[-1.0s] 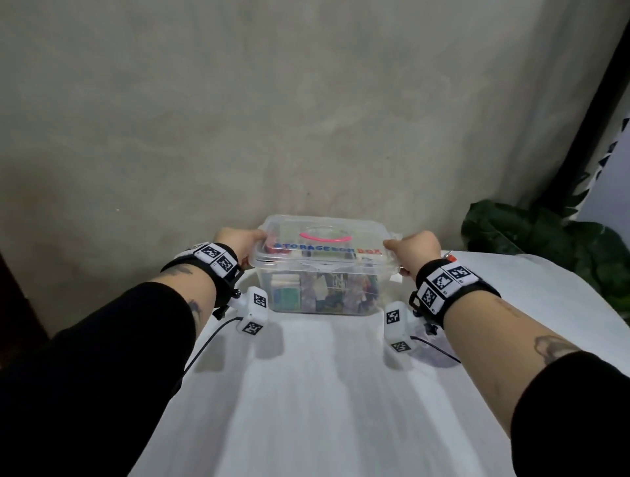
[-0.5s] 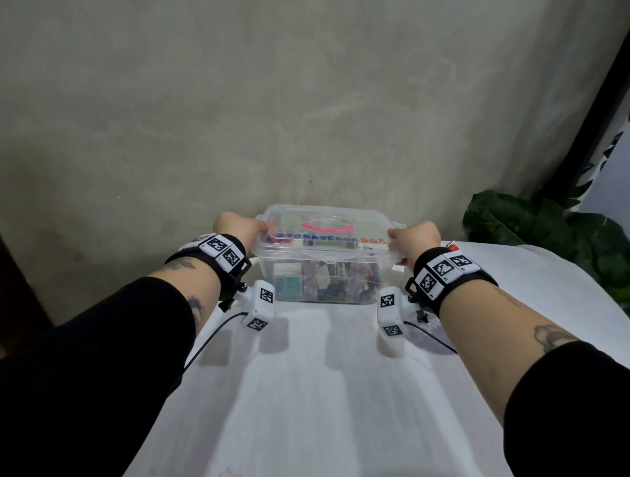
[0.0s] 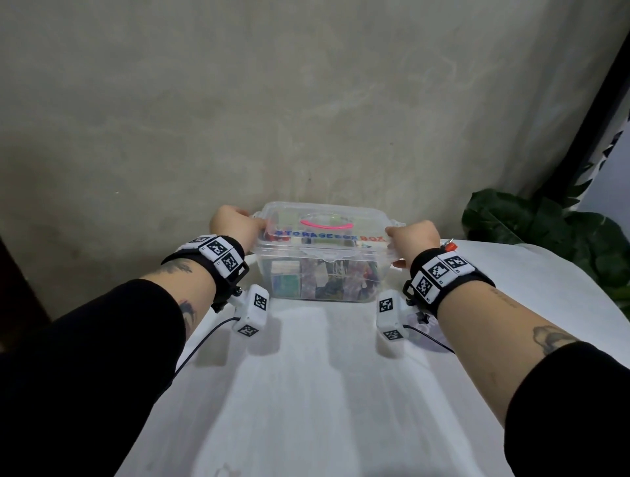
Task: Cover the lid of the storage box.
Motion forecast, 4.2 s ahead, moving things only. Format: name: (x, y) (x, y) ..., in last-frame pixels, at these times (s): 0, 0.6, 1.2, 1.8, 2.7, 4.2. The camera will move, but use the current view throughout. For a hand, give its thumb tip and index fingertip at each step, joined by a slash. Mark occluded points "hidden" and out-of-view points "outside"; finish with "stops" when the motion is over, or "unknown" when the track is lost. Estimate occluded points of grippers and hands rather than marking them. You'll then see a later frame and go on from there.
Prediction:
left hand: (265, 222)/(244, 215) (268, 227)/(253, 224) (264, 232)/(256, 228) (257, 234)/(251, 223) (324, 245)/(325, 218) (313, 282)/(298, 228)
right hand: (386, 233)/(393, 240) (384, 235)/(393, 242) (387, 234)/(392, 235) (387, 237)/(392, 247) (368, 211)/(365, 207) (398, 262)/(391, 240)

